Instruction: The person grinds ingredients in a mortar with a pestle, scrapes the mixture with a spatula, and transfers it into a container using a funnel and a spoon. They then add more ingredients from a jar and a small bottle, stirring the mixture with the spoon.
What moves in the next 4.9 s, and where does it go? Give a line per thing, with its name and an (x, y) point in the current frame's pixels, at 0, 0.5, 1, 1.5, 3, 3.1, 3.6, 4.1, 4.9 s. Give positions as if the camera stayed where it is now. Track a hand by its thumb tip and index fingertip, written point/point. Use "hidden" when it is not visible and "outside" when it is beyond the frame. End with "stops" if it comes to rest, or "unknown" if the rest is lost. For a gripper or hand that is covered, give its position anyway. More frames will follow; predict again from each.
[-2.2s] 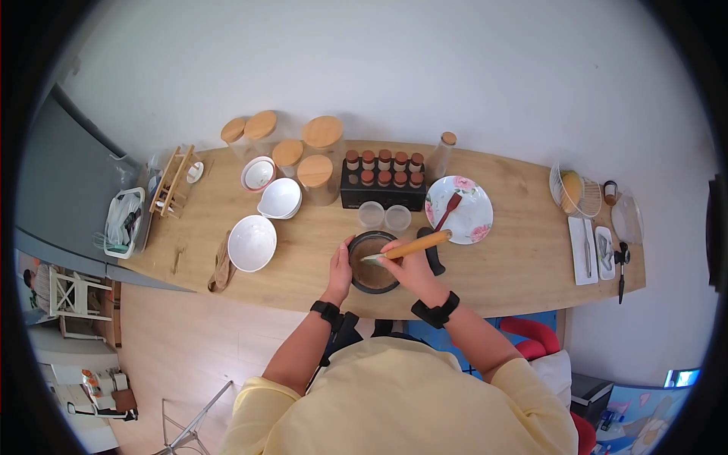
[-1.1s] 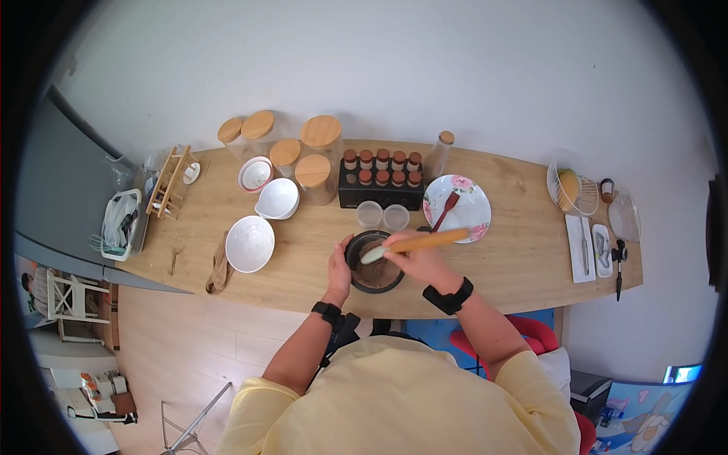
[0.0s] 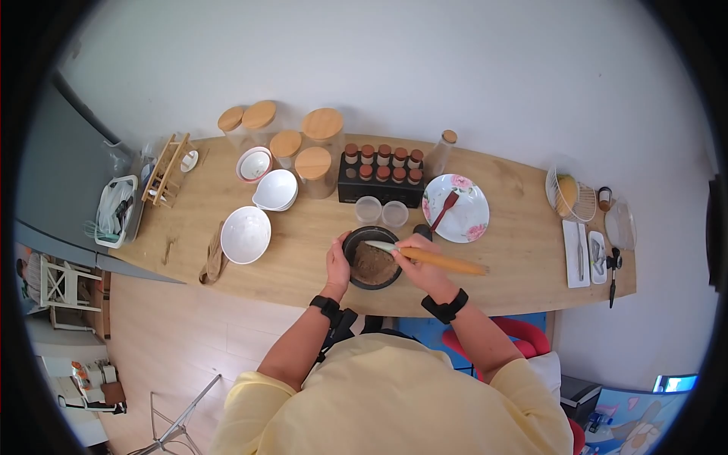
mint green spoon with wooden handle: (421, 256) (420, 262) (424, 254) (414, 248) (404, 235) (408, 241) (409, 228) (420, 229) (435, 254)
right hand: (394, 252)/(400, 248) (393, 254)/(399, 253) (396, 247)/(403, 249) (389, 252)/(399, 251) (381, 251)/(391, 254) (381, 258)/(387, 258) (381, 242)/(387, 241) (392, 244)/(397, 243) (402, 260)/(408, 257)

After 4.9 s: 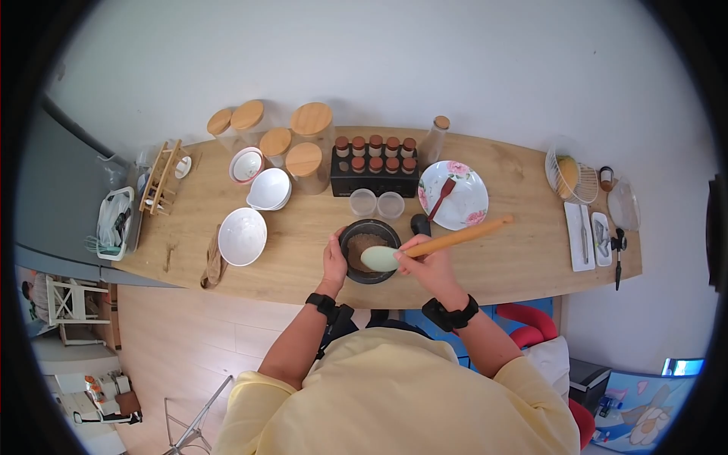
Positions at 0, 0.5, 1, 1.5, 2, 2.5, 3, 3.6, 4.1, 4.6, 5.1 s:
mint green spoon with wooden handle: (432, 245) (424, 228) (422, 223) (423, 224) (422, 239) (426, 244) (431, 228) (427, 230) (427, 227) (435, 253) (443, 246)
right hand: (398, 253)/(403, 250) (386, 240)/(393, 239) (386, 226)/(393, 232) (387, 229)/(391, 229) (388, 246)/(395, 241) (392, 240)/(407, 245) (399, 227)/(412, 236) (440, 255)/(450, 245) (403, 232)/(405, 228) (413, 253)/(416, 247) (420, 244)/(422, 239)

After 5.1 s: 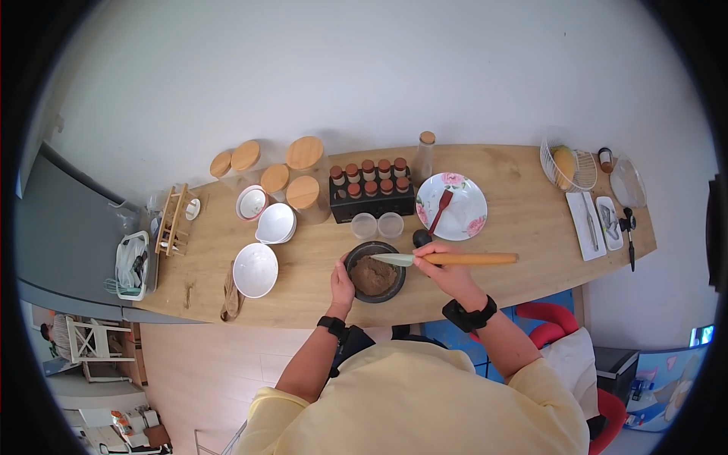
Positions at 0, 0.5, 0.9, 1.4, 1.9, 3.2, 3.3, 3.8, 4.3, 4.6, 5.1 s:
mint green spoon with wooden handle: (439, 259) (448, 242) (455, 246) (490, 239) (493, 236) (482, 232) stops
clear glass jar: (308, 205) (308, 205) (308, 205) (308, 205) (308, 205) (306, 202) (305, 205) (324, 272) (322, 275) stops
round wooden jar lid: (303, 191) (303, 191) (303, 191) (303, 191) (303, 191) (303, 191) (300, 195) (320, 267) (315, 269) stops
left hand: (338, 260)/(353, 253) (339, 260)/(352, 254) (338, 260)/(351, 255) (339, 259)/(352, 254) (339, 259)/(352, 254) (320, 201)/(281, 184) (319, 205)/(279, 189) (335, 282)/(293, 250) (340, 281)/(300, 258) (337, 281)/(307, 257) (335, 279)/(308, 254)
right hand: (417, 260)/(418, 255) (429, 239)/(431, 240) (442, 241)/(442, 242) (498, 235)/(492, 233) (494, 229)/(495, 227) (516, 281)/(515, 282) (515, 280)/(513, 282) (395, 226)/(397, 217) (314, 289)/(309, 254) (319, 277)/(311, 260) (308, 284)/(311, 255)

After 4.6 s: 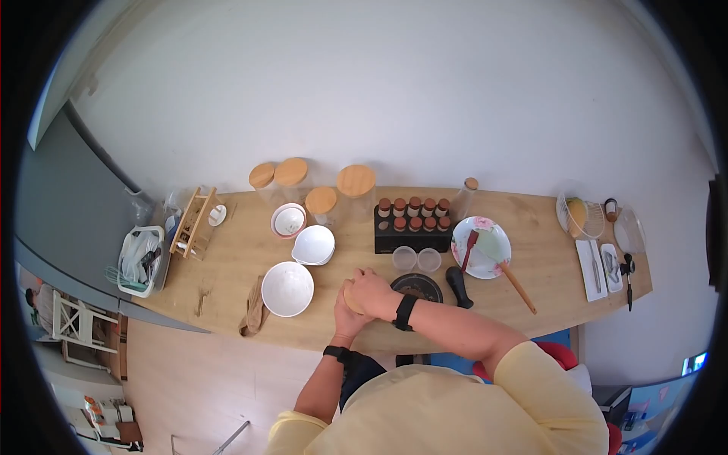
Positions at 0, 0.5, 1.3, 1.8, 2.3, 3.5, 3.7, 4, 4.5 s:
mint green spoon with wooden handle: (506, 271) (506, 271) (506, 271) (506, 271) (506, 271) (516, 252) (535, 254) (517, 272) (454, 298)
round wooden jar lid: (358, 295) (358, 292) (371, 271) (497, 296) (489, 296) stops
right hand: (363, 302)/(356, 285) (353, 308)/(357, 280) (369, 288)/(365, 257) (495, 293)/(499, 289) (477, 306)/(501, 290) (512, 244)/(511, 244) (531, 244)/(530, 244) (518, 266)/(517, 265) (438, 299)/(443, 294)

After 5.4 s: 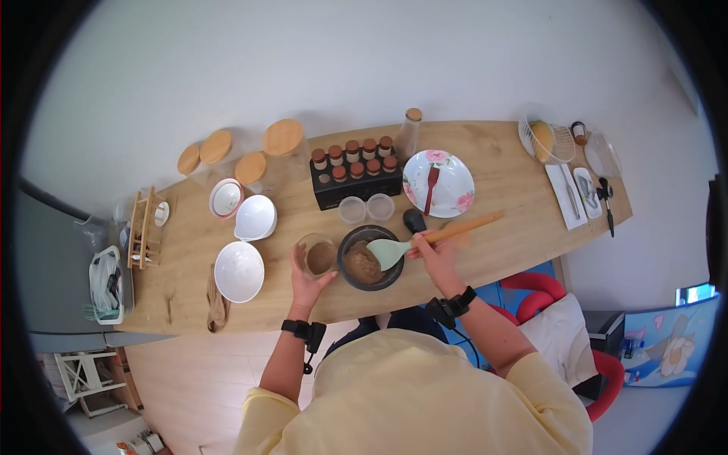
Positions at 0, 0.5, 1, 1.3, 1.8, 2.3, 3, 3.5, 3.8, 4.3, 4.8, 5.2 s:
mint green spoon with wooden handle: (432, 237) (431, 230) (437, 235) (436, 234) (389, 267) (434, 241) (428, 236) (441, 239) (425, 237) (436, 249) (410, 270) (427, 237)
clear glass jar: (317, 256) (317, 262) (325, 269) (334, 269) stops
left hand: (336, 273)/(298, 244) (331, 279)/(299, 249) (329, 288)/(309, 249) (334, 293)/(322, 248) stops
right hand: (417, 233)/(417, 235) (415, 228)/(413, 231) (432, 229)/(427, 234) (436, 225)/(427, 230) (371, 269)/(366, 258) (412, 244)/(417, 244) (415, 231)/(414, 234) (439, 230)/(433, 234) (418, 231)/(412, 232) (410, 256)/(409, 246) (395, 270)/(393, 262) (408, 242)/(410, 238)

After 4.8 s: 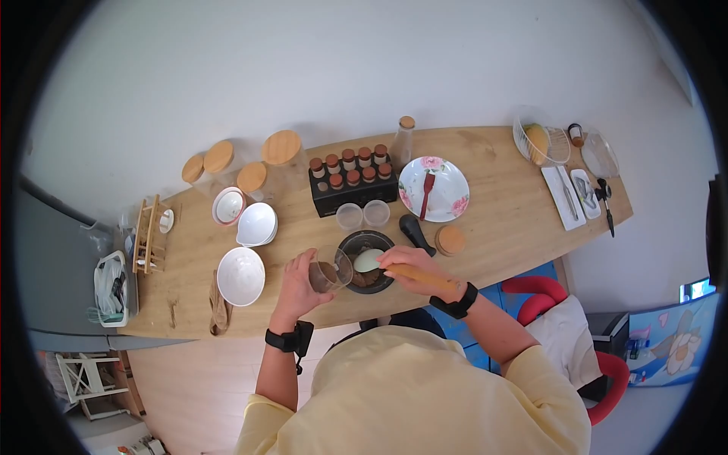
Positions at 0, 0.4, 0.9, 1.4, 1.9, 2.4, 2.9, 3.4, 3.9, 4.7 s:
mint green spoon with wooden handle: (402, 271) (420, 239) (421, 238) (424, 242) (406, 239) (431, 230) (423, 246) (421, 243) (433, 237) (426, 245)
right hand: (387, 271)/(385, 263) (401, 245)/(404, 241) (409, 236)/(410, 237) (420, 235)/(418, 239) (394, 236)/(391, 236) (406, 235)/(410, 236) (411, 241)/(411, 246) (412, 239)/(411, 240) (436, 228)/(431, 232) (407, 250)/(407, 242)

